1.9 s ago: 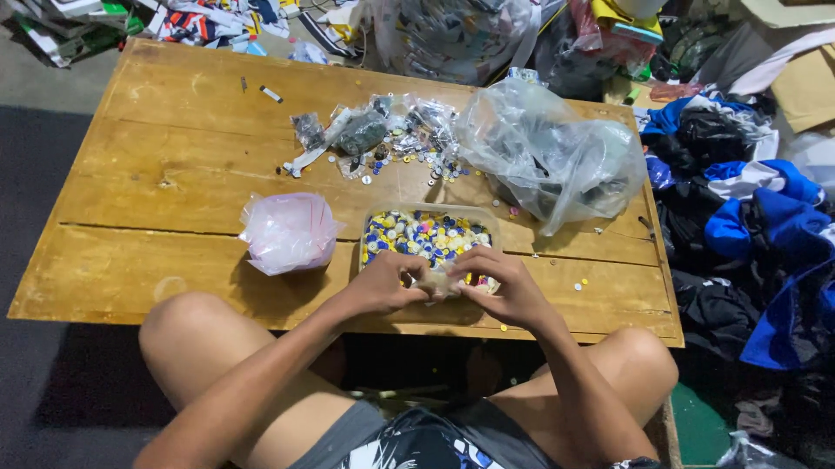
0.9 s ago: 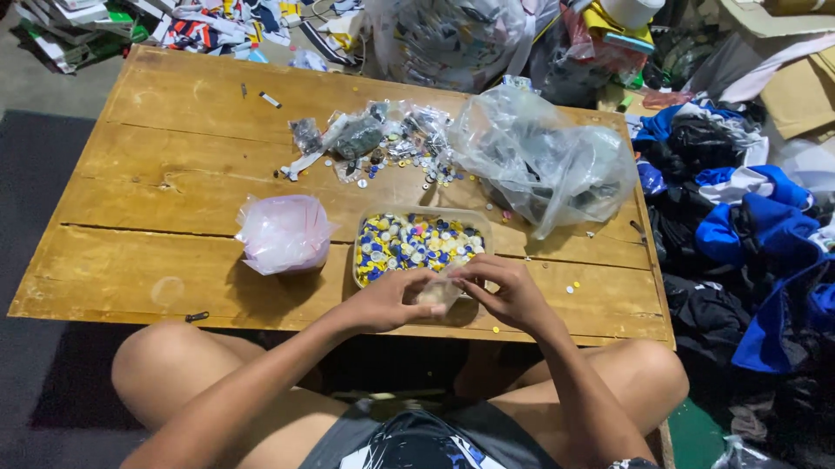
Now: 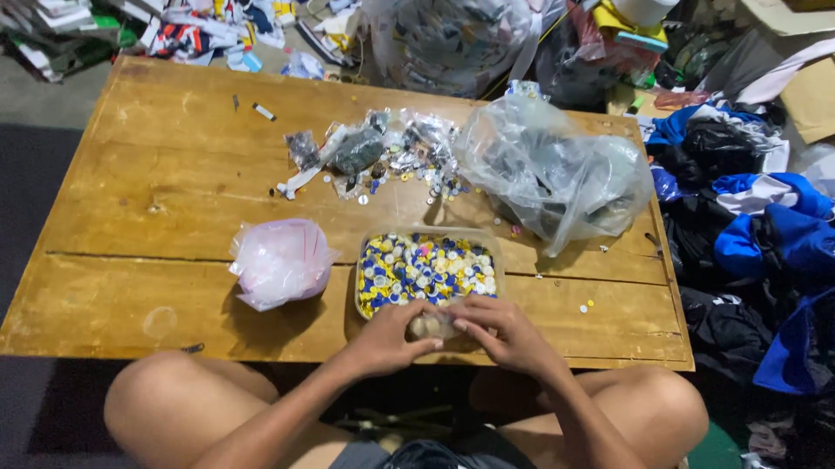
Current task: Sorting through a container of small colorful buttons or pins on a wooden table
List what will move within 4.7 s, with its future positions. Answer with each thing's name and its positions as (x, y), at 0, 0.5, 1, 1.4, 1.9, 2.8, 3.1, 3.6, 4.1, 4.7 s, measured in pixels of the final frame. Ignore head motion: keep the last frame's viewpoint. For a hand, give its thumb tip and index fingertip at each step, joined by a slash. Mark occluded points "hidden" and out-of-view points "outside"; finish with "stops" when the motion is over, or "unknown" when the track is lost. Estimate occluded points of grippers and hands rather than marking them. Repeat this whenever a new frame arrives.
small clear plastic bag: (432, 324) (445, 324) (429, 310) (425, 313) (421, 307) (395, 294) (402, 291) stops
left hand: (440, 347)/(439, 322) (453, 355)/(451, 306) (432, 328)/(439, 293) (443, 327)/(443, 290) (437, 322)/(435, 286) (417, 304)/(408, 275) stops
right hand: (456, 326)/(441, 317) (451, 325)/(448, 330) (447, 325)/(441, 312) (436, 298)/(441, 265) (438, 286)/(430, 264) (467, 260)/(455, 235) (466, 266)/(449, 242) (431, 258)/(431, 252) (437, 269)/(432, 258) (444, 263)/(444, 249)

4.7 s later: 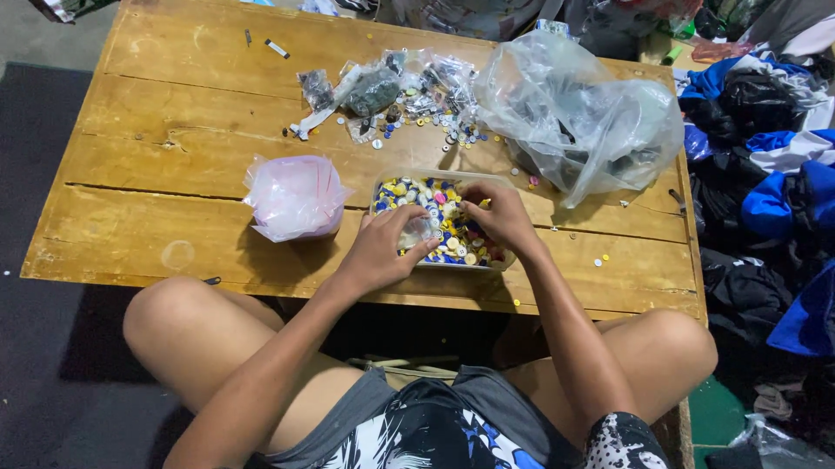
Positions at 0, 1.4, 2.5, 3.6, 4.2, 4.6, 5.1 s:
right hand: (461, 208)/(461, 194) (451, 211)/(450, 203) (479, 202)/(481, 192) (457, 230)/(445, 212) (473, 205)/(460, 190) (468, 211)/(462, 190) (463, 220)/(468, 206)

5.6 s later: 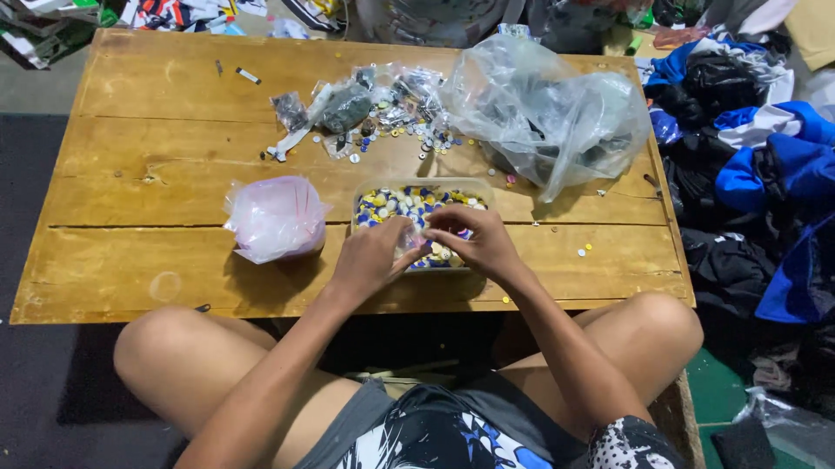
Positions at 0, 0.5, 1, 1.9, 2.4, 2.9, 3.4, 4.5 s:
small clear plastic bag: (410, 241) (409, 240) (406, 239) (406, 241) (396, 224) (398, 230) (403, 235) (413, 243)
left hand: (423, 248)/(412, 228) (422, 252)/(407, 238) (420, 250)/(403, 235) (420, 262)/(409, 227) (423, 235)/(396, 213) (420, 238)/(398, 222) (421, 245)/(402, 223) (423, 258)/(414, 230)
right hand: (428, 232)/(423, 217) (435, 220)/(428, 213) (425, 240)/(418, 216) (446, 217)/(436, 209) (450, 207)/(442, 194) (448, 215)/(441, 203) (443, 225)/(445, 213) (425, 233)/(424, 228)

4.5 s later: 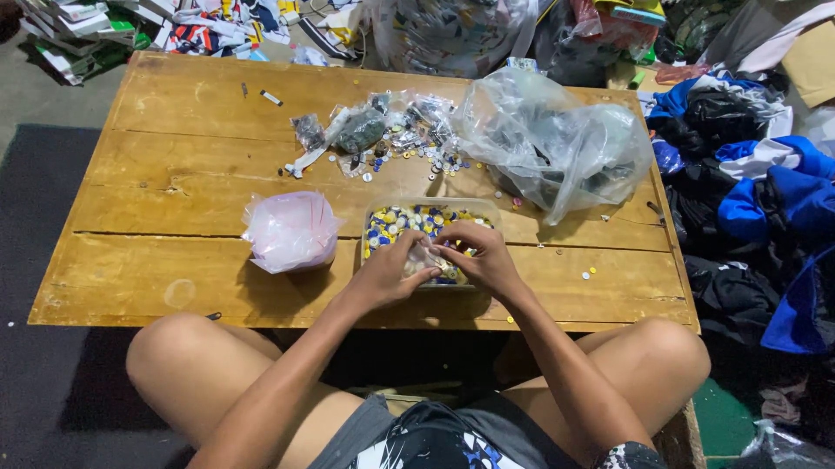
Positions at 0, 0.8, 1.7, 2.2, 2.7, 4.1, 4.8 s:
left hand: (432, 273)/(425, 246) (426, 271)/(432, 239) (431, 274)/(433, 257) (428, 273)/(431, 259) (426, 280)/(428, 260) (421, 289)/(424, 265) (416, 286)/(428, 262)
right hand: (435, 248)/(434, 244) (449, 251)/(438, 244) (440, 264)/(431, 257) (441, 264)/(431, 252) (440, 264)/(432, 255) (422, 282)/(417, 268) (422, 286)/(413, 271)

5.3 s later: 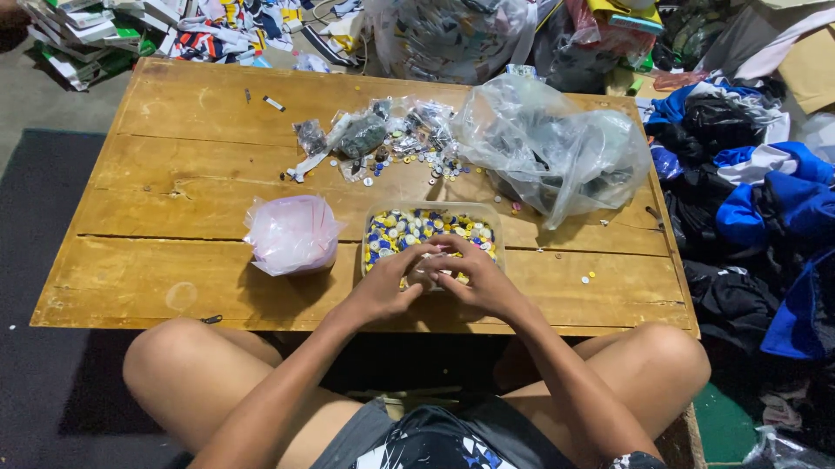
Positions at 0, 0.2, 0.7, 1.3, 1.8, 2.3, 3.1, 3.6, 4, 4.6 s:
small clear plastic bag: (424, 271) (423, 271) (423, 267) (422, 268) (417, 263) (415, 263) (410, 268) (408, 268) (399, 257) (399, 259)
left hand: (418, 286)/(441, 249) (421, 287)/(438, 252) (424, 278)/(436, 258) (432, 285)/(439, 265) (425, 278)/(429, 253) (436, 280)/(427, 250) (432, 274)/(428, 262) (433, 275)/(428, 262) (427, 267)/(418, 253) (427, 267)/(416, 254)
right hand: (433, 274)/(421, 268) (437, 278)/(427, 272) (439, 266)/(436, 261) (439, 267)/(437, 261) (445, 249)/(441, 232) (431, 275)/(426, 251) (441, 248)/(436, 240) (446, 232)/(438, 220) (464, 226)/(447, 207) (456, 240)/(438, 221)

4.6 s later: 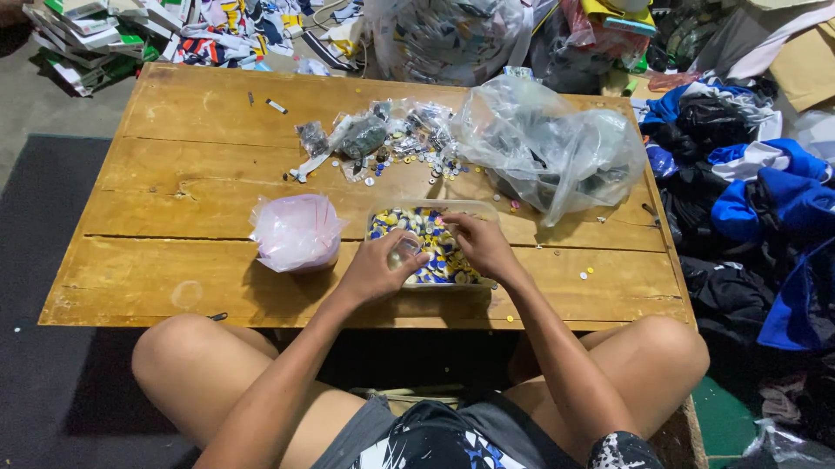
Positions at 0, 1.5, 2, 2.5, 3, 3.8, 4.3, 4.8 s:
right hand: (458, 235)/(440, 216) (441, 264)/(433, 238) (447, 234)/(442, 218) (461, 223)/(451, 210) (448, 244)/(437, 233) (451, 241)/(441, 225) (451, 239)/(443, 226) (448, 236)/(450, 223)

